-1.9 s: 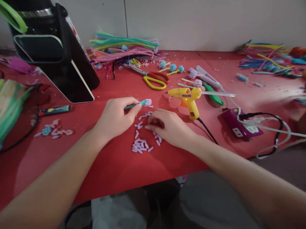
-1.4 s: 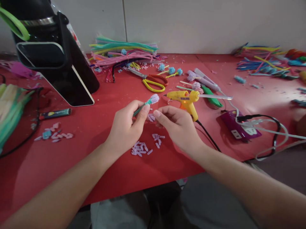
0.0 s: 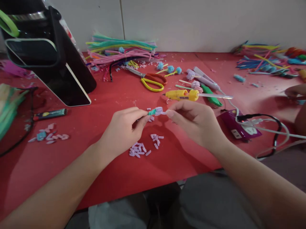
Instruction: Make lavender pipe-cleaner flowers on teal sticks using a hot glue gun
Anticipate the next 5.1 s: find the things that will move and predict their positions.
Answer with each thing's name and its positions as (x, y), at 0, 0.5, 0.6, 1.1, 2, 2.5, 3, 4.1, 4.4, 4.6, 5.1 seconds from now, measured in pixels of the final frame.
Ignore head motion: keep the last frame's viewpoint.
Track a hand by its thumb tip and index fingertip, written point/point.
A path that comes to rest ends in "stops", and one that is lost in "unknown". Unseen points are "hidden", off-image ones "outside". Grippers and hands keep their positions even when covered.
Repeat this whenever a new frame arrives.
lavender flower on teal stick: (152, 113) (153, 115) (153, 115) (153, 116) (153, 118) (154, 119) (155, 120) (153, 117) (153, 118) stops
left hand: (118, 112)/(117, 118) (118, 113)/(118, 121) (117, 113)/(118, 121) (116, 114)/(117, 122) (117, 115)/(121, 118) (119, 117)/(122, 121) (119, 118)/(122, 123) (120, 115)/(120, 121) stops
right hand: (136, 107)/(138, 112) (131, 109)/(134, 114) (130, 110)/(134, 114) (131, 110)/(136, 116) (130, 114)/(135, 117) (130, 117)/(130, 114) (130, 119)/(130, 117) (137, 115)/(130, 112) (139, 110)/(132, 112) (137, 114)/(132, 116) (138, 114)/(132, 117)

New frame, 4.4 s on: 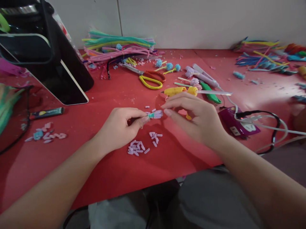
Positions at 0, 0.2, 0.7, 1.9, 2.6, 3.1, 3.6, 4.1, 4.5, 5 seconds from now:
left hand: (118, 113)/(119, 119) (117, 114)/(119, 120) (117, 114)/(118, 120) (116, 113)/(119, 119) (118, 115)/(119, 121) (119, 116)/(120, 122) (120, 116)/(120, 123) (120, 117)/(119, 124) (120, 117)/(118, 123) (121, 117)/(117, 126)
right hand: (137, 107)/(130, 110) (135, 111)/(130, 113) (136, 111)/(130, 115) (137, 112)/(135, 110) (129, 113)/(128, 113) (125, 115)/(129, 114) (127, 115)/(129, 114) (126, 117)/(129, 115) stops

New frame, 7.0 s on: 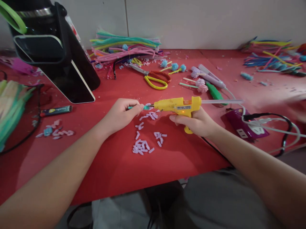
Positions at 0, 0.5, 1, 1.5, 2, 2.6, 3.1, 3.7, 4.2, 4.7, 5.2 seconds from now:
lavender flower on teal stick: (145, 107) (145, 107) (146, 107) (147, 105) (147, 105) (148, 103) (160, 104) (162, 106) (160, 106) (162, 112) (162, 115)
yellow hot glue gun: (182, 107) (182, 107) (184, 107) (195, 97) (191, 96) stops
short lavender pipe-cleaner piece: (159, 144) (159, 144) (159, 144) (159, 144) (159, 144) (163, 137) (160, 118) (159, 117) (168, 110) (169, 112) (168, 115)
left hand: (112, 102)/(102, 112) (112, 102)/(101, 111) (113, 101)/(102, 111) (114, 101)/(109, 112) (114, 101)/(110, 112) (115, 99)/(111, 111) (126, 101)/(124, 114) (129, 103)/(121, 118) (127, 103)/(120, 117) (131, 108)/(122, 121) (132, 112)/(124, 124)
right hand: (141, 114)/(138, 113) (141, 114)/(143, 114) (141, 113)/(146, 114) (147, 101)/(153, 100) unknown

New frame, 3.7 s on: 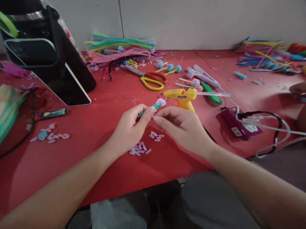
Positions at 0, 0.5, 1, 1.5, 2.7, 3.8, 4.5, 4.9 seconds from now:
lavender flower on teal stick: (156, 107) (155, 107) (157, 112) (157, 116) stops
short lavender pipe-cleaner piece: (153, 118) (162, 111) (163, 112) (163, 115) hidden hidden hidden hidden
left hand: (124, 105)/(117, 119) (122, 104)/(116, 119) (126, 109)/(118, 123) (127, 113)/(121, 125) (126, 116)/(122, 125) stops
right hand: (124, 114)/(125, 119) (132, 108)/(136, 114) (135, 108)/(136, 113) (136, 110)/(138, 116) (134, 114)/(134, 110) (134, 117)/(134, 112) (132, 115)/(135, 112) (134, 117)/(137, 109)

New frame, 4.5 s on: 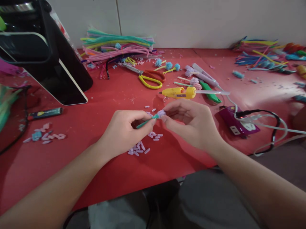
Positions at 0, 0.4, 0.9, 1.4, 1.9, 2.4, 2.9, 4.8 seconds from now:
lavender flower on teal stick: (155, 117) (155, 116) (153, 116) (143, 106) (141, 104) (140, 105) (141, 105) (141, 102)
yellow hot glue gun: (182, 95) (182, 95) (182, 95) (183, 96) (178, 103) (174, 105) (175, 105) (189, 95)
left hand: (124, 116)/(120, 125) (124, 116)/(120, 124) (123, 114)/(119, 123) (110, 100)/(101, 114) (108, 99)/(101, 111) (108, 100)/(101, 111) (108, 100)/(100, 111) (107, 99)/(103, 109)
right hand: (130, 114)/(134, 111) (133, 116)/(135, 108) (137, 110)/(140, 113) (143, 105)/(155, 107) (138, 109)/(141, 113) (136, 111)/(140, 114) (136, 111)/(141, 114) unknown

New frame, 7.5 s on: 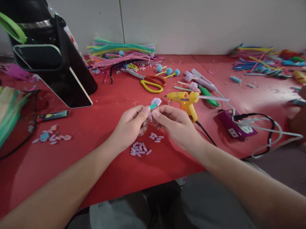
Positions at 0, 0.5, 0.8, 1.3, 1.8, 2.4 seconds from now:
lavender flower on teal stick: (153, 107) (152, 110) (153, 111) (155, 112) stops
short lavender pipe-cleaner piece: (152, 112) (158, 109) (158, 109) hidden hidden hidden
left hand: (119, 103)/(114, 117) (119, 105)/(114, 118) (121, 106)/(115, 120) (123, 108)/(117, 122) stops
right hand: (123, 108)/(124, 114) (130, 104)/(131, 108) (128, 104)/(131, 109) (129, 103)/(132, 108) (130, 109)/(131, 104) (131, 106)/(132, 104)

